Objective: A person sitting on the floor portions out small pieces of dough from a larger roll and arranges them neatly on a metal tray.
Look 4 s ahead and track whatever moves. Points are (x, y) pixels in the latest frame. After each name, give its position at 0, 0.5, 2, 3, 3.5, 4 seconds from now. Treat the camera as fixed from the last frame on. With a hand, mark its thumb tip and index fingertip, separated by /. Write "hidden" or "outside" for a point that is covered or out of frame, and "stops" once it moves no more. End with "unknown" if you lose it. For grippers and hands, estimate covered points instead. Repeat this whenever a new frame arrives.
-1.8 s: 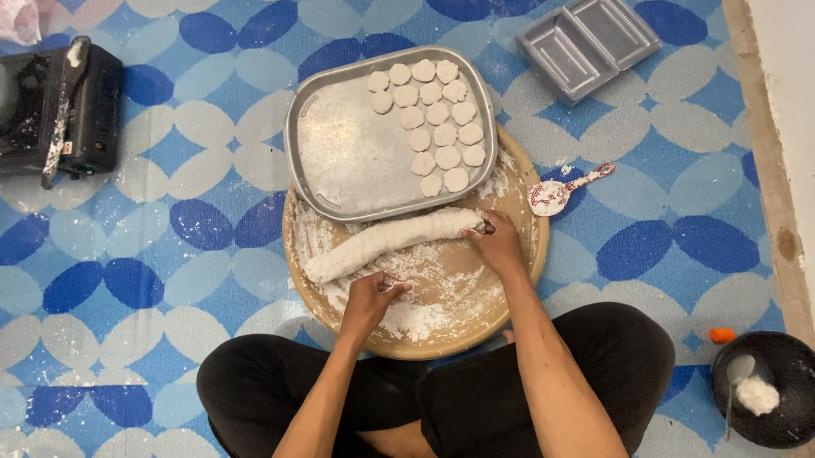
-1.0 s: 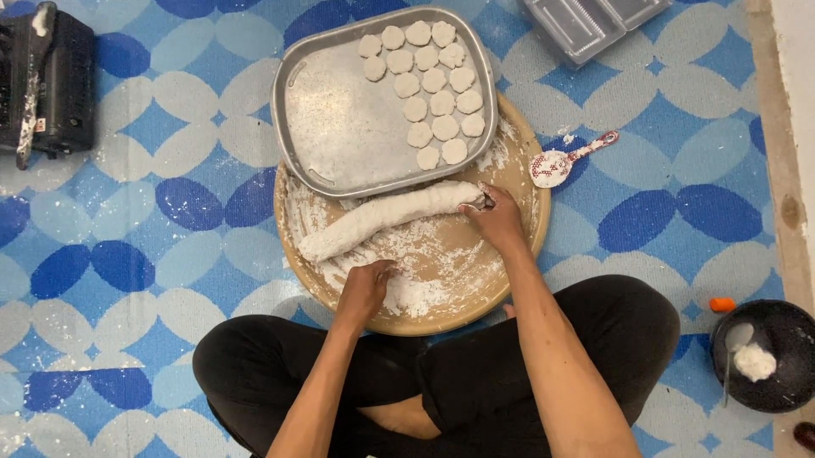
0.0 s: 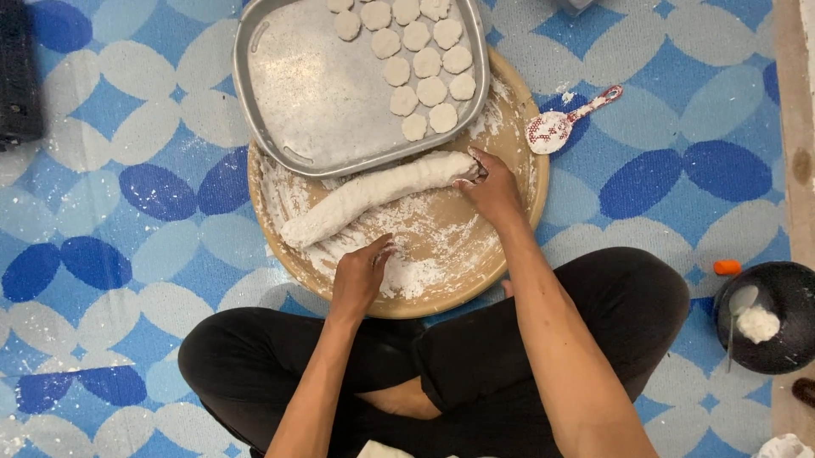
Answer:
small white dough piece: hidden hidden (487, 165) (513, 142) (417, 215) (368, 245)
left hand: (389, 256)/(393, 238) (390, 240)/(391, 243) (455, 182)/(453, 161) (462, 180)/(465, 153) (420, 233)/(414, 203) (377, 252)/(368, 238)
right hand: (458, 187)/(473, 152) (464, 183)/(474, 153) (477, 174)/(482, 165) (504, 154)/(517, 140) (463, 171)/(446, 190) (419, 248)/(413, 227)

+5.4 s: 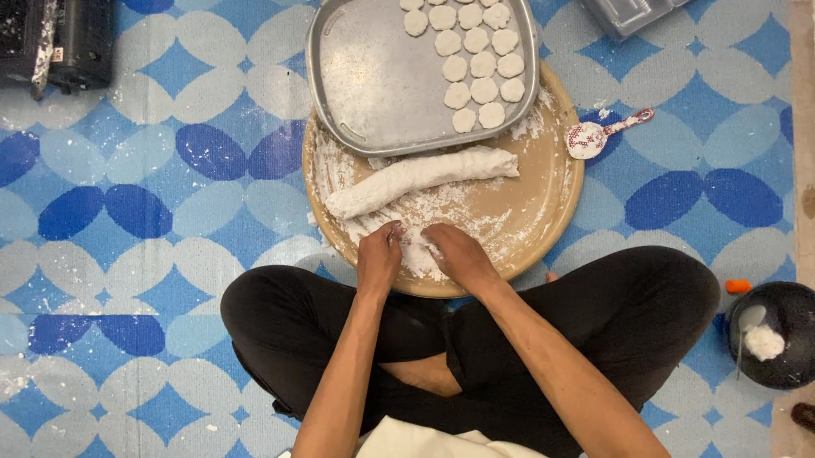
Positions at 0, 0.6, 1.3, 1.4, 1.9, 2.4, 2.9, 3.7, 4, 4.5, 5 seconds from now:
small white dough piece: (410, 237) (428, 237) (431, 234) (428, 231) (427, 235) (417, 232) (425, 233) (435, 239) (419, 232) (489, 185) hidden
left hand: (396, 236)/(404, 228) (437, 253)/(429, 227) (438, 243)/(426, 232) (437, 240)/(417, 219) (437, 247)/(423, 225) (422, 235)/(413, 220) (416, 240)/(416, 221) (438, 252)/(429, 230) (419, 231)/(414, 223) (508, 191)/(498, 178) (514, 179)/(520, 153)
right hand: (435, 253)/(426, 237) (443, 234)/(442, 228) (448, 220)/(441, 228) (456, 212)/(446, 218) (461, 214)/(457, 213) (448, 246)/(444, 216) (432, 243)/(432, 231) (445, 223)/(443, 218) (469, 217)/(467, 210) (520, 189)/(527, 158) (528, 182)/(530, 158)

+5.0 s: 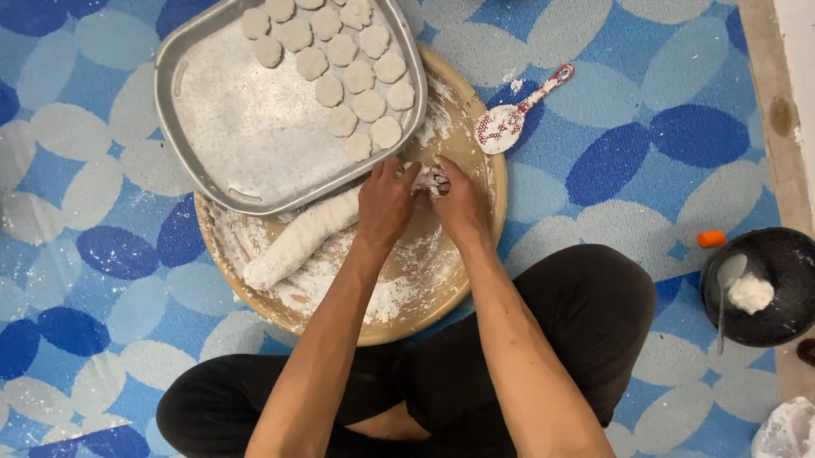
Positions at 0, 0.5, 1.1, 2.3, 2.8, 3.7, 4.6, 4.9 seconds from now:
small white dough piece: hidden hidden hidden (341, 268) (338, 275) (332, 282) (340, 276) (342, 281)
left hand: (423, 191)/(419, 163) (416, 184)/(423, 164) (415, 190)/(415, 165) (283, 252)/(338, 220) (339, 278)/(327, 257) (322, 279)/(332, 270) (340, 286)/(329, 265) (342, 288)/(332, 264)
right hand: (436, 194)/(434, 163) (428, 194)/(429, 178) (427, 191)/(428, 179) (355, 304)/(339, 255) (357, 297)/(347, 249) (337, 307)/(332, 285) (360, 298)/(347, 270) (369, 293)/(355, 248)

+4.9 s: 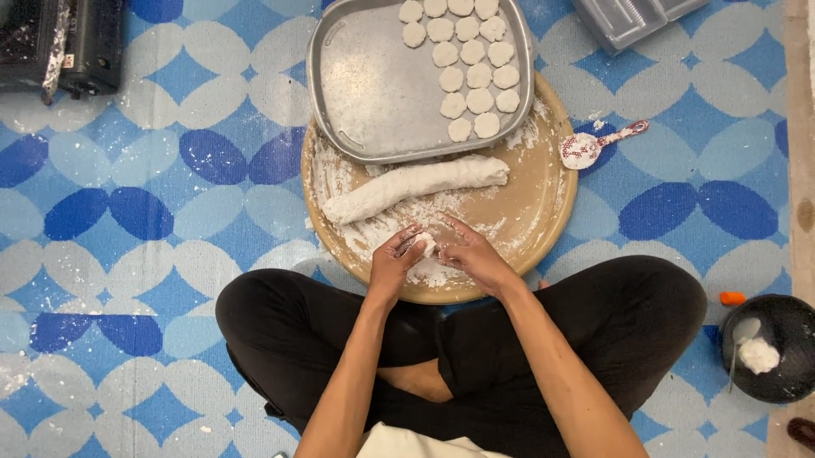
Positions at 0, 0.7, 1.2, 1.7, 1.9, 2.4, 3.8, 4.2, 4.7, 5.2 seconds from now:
left hand: (426, 246)/(418, 226) (413, 240)/(407, 231) (411, 236)/(407, 224) (429, 245)/(411, 225) (435, 251)/(419, 231) (441, 256)/(423, 235) (406, 232)/(421, 237) (409, 234)/(407, 236) (420, 237)/(412, 229) (423, 240)/(413, 228)
right hand: (447, 257)/(441, 219) (438, 257)/(433, 228) (444, 233)/(450, 209) (463, 216)/(448, 235) (460, 213)/(446, 231) (459, 220)/(455, 223) (424, 259)/(423, 236) (442, 239)/(449, 222) stops

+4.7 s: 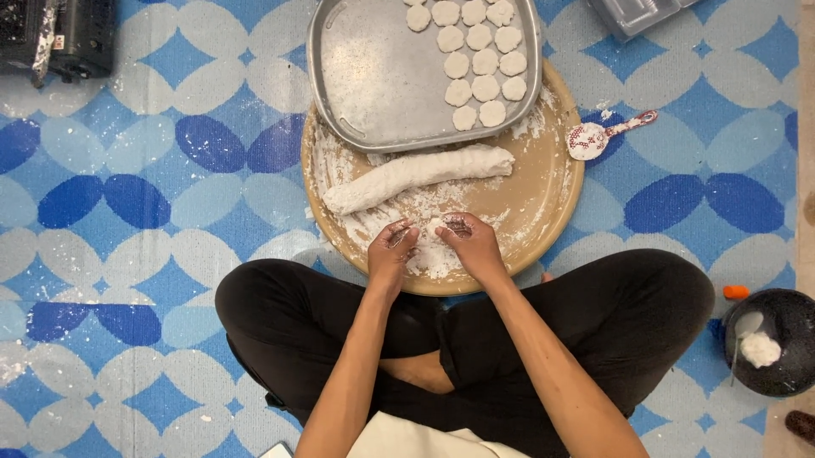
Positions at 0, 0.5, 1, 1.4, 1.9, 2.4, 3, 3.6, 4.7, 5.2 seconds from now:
small white dough piece: (436, 228) (435, 228) (435, 227) (433, 228) (429, 228) (437, 229) (445, 209) (441, 216) (419, 223) (384, 218)
left hand: (417, 230)/(409, 222) (421, 234)/(411, 221) (421, 232)/(410, 229) (437, 241)/(410, 211) (435, 241)/(419, 216) (452, 253)/(422, 210) (391, 222)/(408, 213) (366, 223)/(414, 211) (420, 232)/(407, 215) (377, 215)/(374, 212)
right hand: (440, 233)/(447, 219) (440, 236)/(447, 221) (441, 236)/(446, 221) (436, 230)/(440, 222) (440, 228)/(442, 229) (442, 228)/(444, 221) (454, 219)/(453, 208) (444, 229)/(448, 211) (446, 244)/(443, 209) (408, 273)/(410, 243)

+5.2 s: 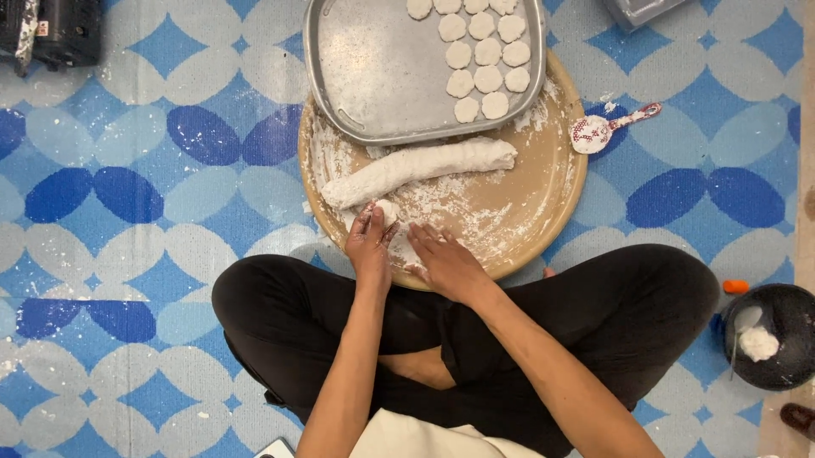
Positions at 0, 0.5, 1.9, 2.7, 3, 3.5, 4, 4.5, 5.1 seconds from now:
small white dough piece: (386, 212) (389, 209) (443, 226) (430, 220) (431, 225) (430, 230) (433, 222) (425, 225) (436, 226)
left hand: (378, 209)/(375, 206) (379, 213)/(372, 208) (442, 241)/(440, 213) (409, 220)/(426, 223) (434, 234)/(423, 217) (434, 232)/(424, 221) (436, 237)/(423, 216) (429, 228)/(423, 219) (438, 236)/(431, 222)
right hand: (411, 268)/(411, 238) (406, 261)/(407, 234) (444, 226)/(451, 217) (441, 235)/(434, 213) (443, 227)/(442, 227) (444, 236)/(449, 212) (456, 231)/(452, 209) (439, 235)/(437, 215) (442, 229)/(443, 220)

